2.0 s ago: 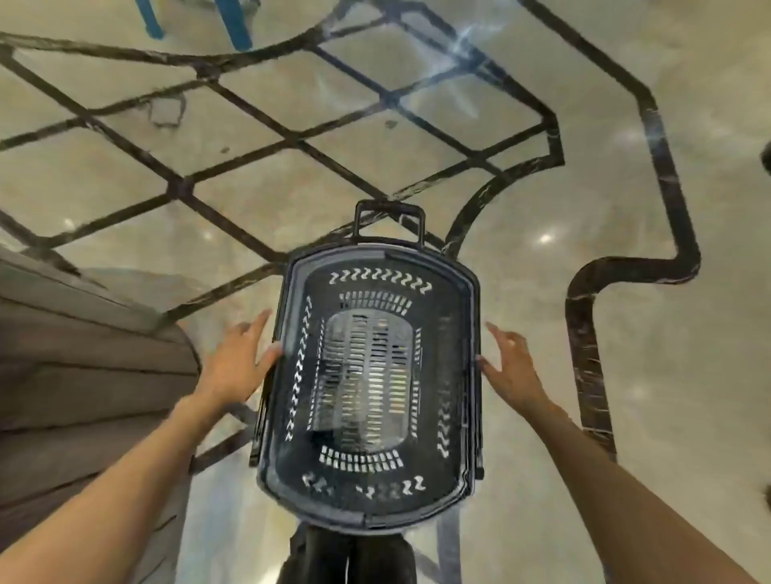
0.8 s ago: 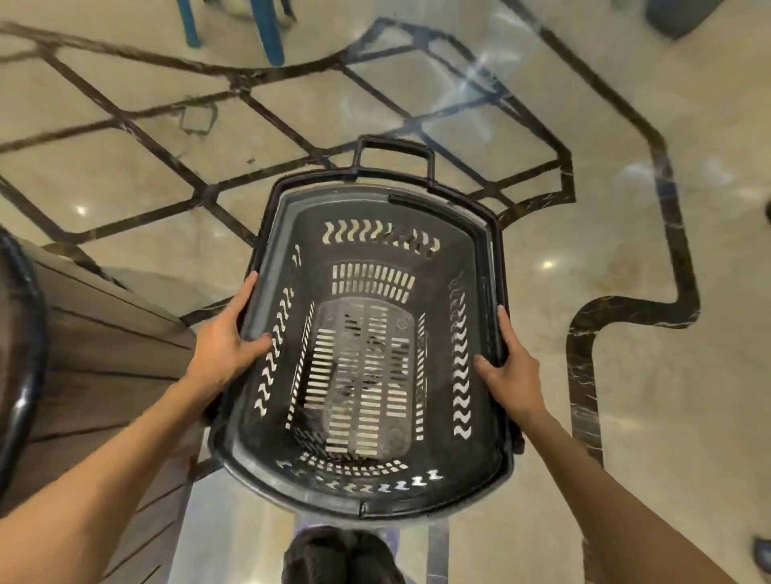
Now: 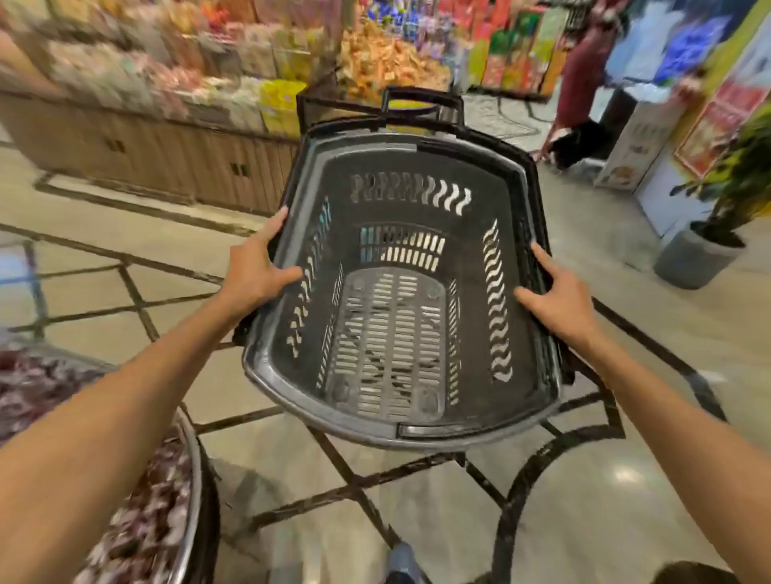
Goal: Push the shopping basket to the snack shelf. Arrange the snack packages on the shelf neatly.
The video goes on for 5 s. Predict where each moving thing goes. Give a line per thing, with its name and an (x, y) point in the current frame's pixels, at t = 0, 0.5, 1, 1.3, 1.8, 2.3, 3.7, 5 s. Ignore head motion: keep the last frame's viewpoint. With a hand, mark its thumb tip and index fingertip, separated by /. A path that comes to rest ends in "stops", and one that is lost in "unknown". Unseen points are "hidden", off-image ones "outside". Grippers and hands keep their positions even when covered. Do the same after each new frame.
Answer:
black plastic shopping basket: (404, 289) (325, 219) (222, 176) (203, 167) (200, 156) (224, 172) (236, 152) hidden
left hand: (300, 270)/(283, 204) (248, 220)/(224, 176) (161, 176)/(138, 142) (147, 165)/(128, 136) (163, 154)/(155, 134) (200, 172)/(199, 158) (250, 142)/(253, 138) (350, 55)/(354, 60)
right hand: (516, 288)/(533, 238) (398, 201)/(401, 171) (286, 170)/(291, 149) (259, 162)/(263, 145) (246, 159)/(254, 150) (259, 181)/(269, 173) (276, 143)/(284, 148) (374, 68)/(379, 72)

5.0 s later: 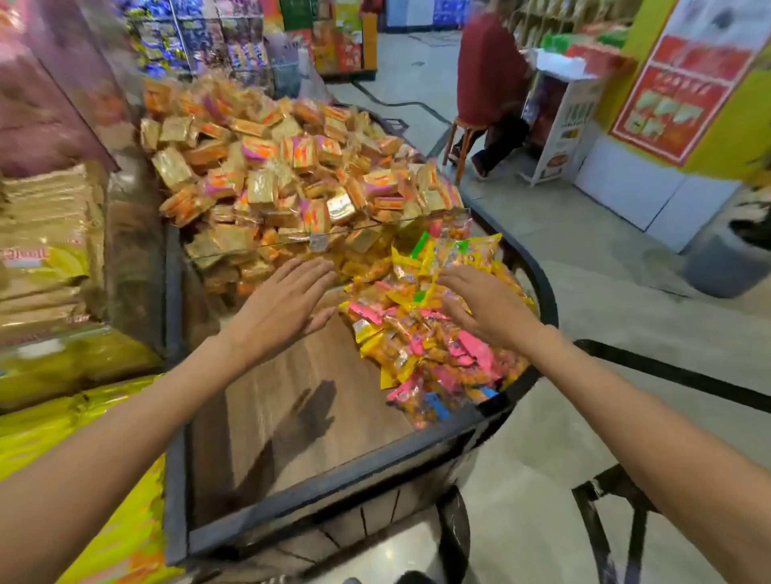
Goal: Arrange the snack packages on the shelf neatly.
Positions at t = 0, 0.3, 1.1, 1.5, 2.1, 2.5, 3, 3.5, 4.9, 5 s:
pink snack packet: (413, 400) (413, 400) (413, 400) (413, 400) (410, 389) (389, 338) (369, 332) (364, 326) (359, 304) (352, 312)
left hand: (342, 298)/(325, 278) (367, 287)/(349, 275) (394, 342)/(374, 326) (419, 356)/(399, 343) (411, 394)/(404, 396) (377, 338)/(376, 330) (367, 310)/(363, 313) (348, 303)/(354, 305) (360, 293)/(346, 287) (350, 294)/(351, 292)
right hand: (444, 300)/(443, 289) (449, 283)/(442, 277) (467, 316)/(455, 297) (464, 316)/(453, 298) (431, 333)/(421, 318) (388, 315)/(383, 298) (362, 296)/(368, 308) (373, 295)/(369, 303) (367, 324)/(360, 290) (360, 346)/(349, 308)

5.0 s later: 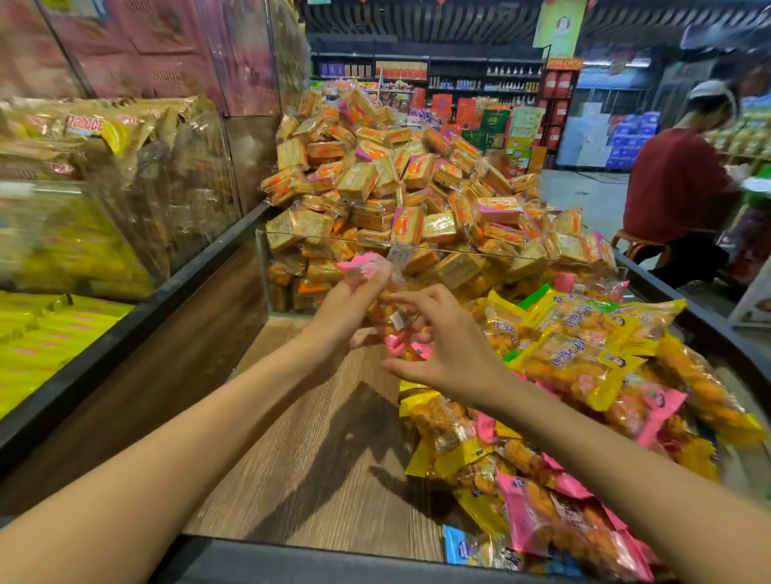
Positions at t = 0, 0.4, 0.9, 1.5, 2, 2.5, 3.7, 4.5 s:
pink snack packet: (388, 307) (421, 345) (417, 347) (393, 324) (401, 315) (329, 325) (301, 358) (301, 358)
pink snack packet: (436, 355) (436, 355) (436, 355) (436, 355) (436, 355) (436, 355) (444, 348) (415, 324)
left hand: (390, 269)/(399, 282) (418, 312)/(426, 329) (400, 283)/(418, 296) (395, 284)/(397, 289) (398, 325)/(397, 309) (318, 323)/(313, 324) (455, 340)/(431, 334) (410, 330)/(394, 318)
right hand: (379, 361)/(384, 295) (436, 280)/(431, 302) (435, 287)/(429, 305) (409, 363)/(396, 323) (409, 348)/(402, 317) (447, 314)/(442, 310) (486, 331)/(476, 317) (470, 306)/(470, 301)

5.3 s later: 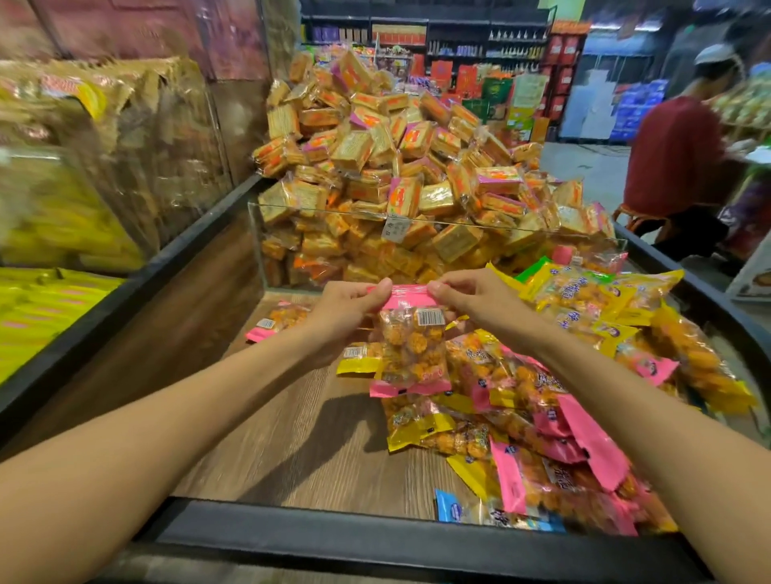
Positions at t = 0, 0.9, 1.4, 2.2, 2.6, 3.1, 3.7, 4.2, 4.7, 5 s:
pink snack packet: (411, 342) (409, 271) (413, 266) (418, 307) (414, 302) (335, 290) (267, 325) (272, 314) stops
yellow snack packet: (360, 358) (360, 358) (360, 358) (360, 358) (360, 358) (360, 358) (360, 358) (371, 347) (352, 319) (396, 332)
left hand: (393, 282)/(402, 308) (403, 314)/(391, 301) (401, 279)/(374, 264) (403, 291)/(407, 284) (401, 297)/(395, 276) (333, 286)/(331, 282) (286, 304)/(281, 299) (378, 334)/(358, 340) (367, 305)/(349, 296) (402, 310)/(391, 298)
right hand: (425, 287)/(422, 303) (424, 327)/(410, 287) (420, 324)/(414, 273) (438, 257)/(432, 295) (416, 289)/(412, 284) (431, 297)/(436, 277) (433, 306)/(432, 293) (432, 309)/(431, 296) (432, 314)/(432, 298) (428, 300)/(429, 296)

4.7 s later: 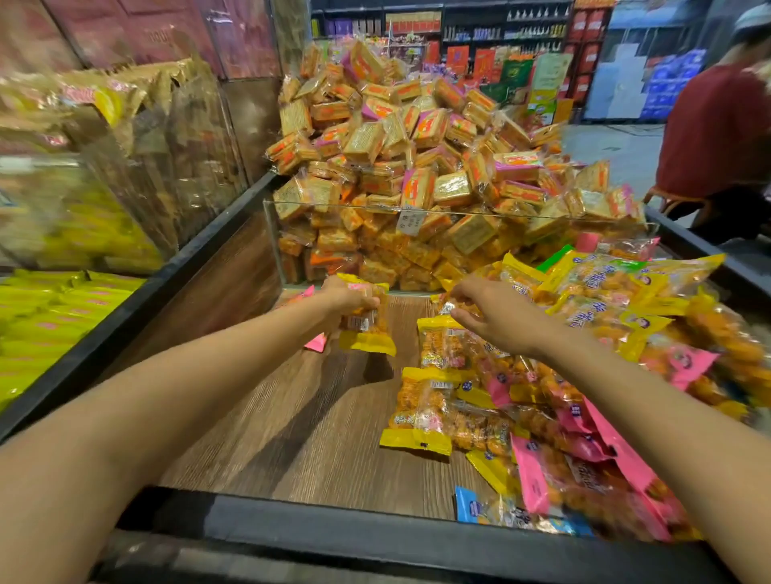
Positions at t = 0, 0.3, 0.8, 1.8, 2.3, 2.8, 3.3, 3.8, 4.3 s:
yellow snack packet: (365, 314) (411, 335) (429, 323) (409, 290) (419, 265) (401, 281) (410, 311) (433, 292) (367, 273)
left hand: (382, 299)/(363, 291) (415, 304)/(405, 291) (431, 277)/(424, 281) (384, 240)/(399, 262) (408, 307)/(391, 263) (394, 251)/(413, 263) (389, 249)/(407, 278) (412, 338)/(415, 289) (364, 278)/(354, 280)
right hand: (447, 307)/(448, 291) (442, 293)/(444, 289) (437, 270)/(438, 288) (436, 338)/(415, 290) (437, 313)/(441, 259) (427, 261)/(434, 245) (438, 257)/(428, 284) (463, 241)/(454, 268) (435, 289)/(437, 267)

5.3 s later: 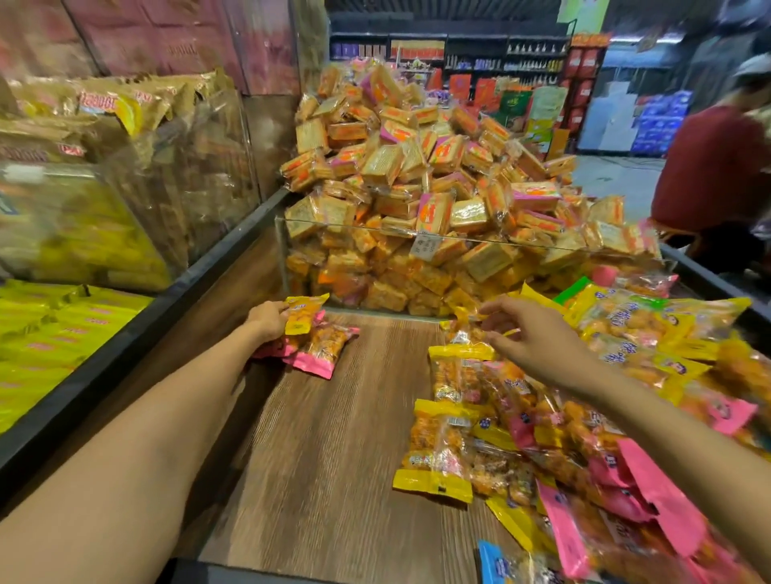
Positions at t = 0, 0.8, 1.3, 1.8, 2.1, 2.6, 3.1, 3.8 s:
pink snack packet: (511, 407) (519, 406) (515, 395) (464, 353) (469, 355) (478, 364) (471, 362) (473, 312)
left hand: (286, 309)/(284, 304) (519, 374)/(499, 391) (524, 399)/(499, 384) (450, 352)/(441, 335) (449, 364)/(442, 328) (458, 303)/(464, 313) (453, 302)/(456, 320) (463, 369)/(451, 329)
right hand: (483, 329)/(476, 306) (661, 356)/(650, 342) (667, 349)/(651, 338) (625, 316)/(608, 299) (496, 296)/(494, 295) (490, 315)/(494, 309) (499, 297)/(498, 312) (483, 357)/(478, 293)

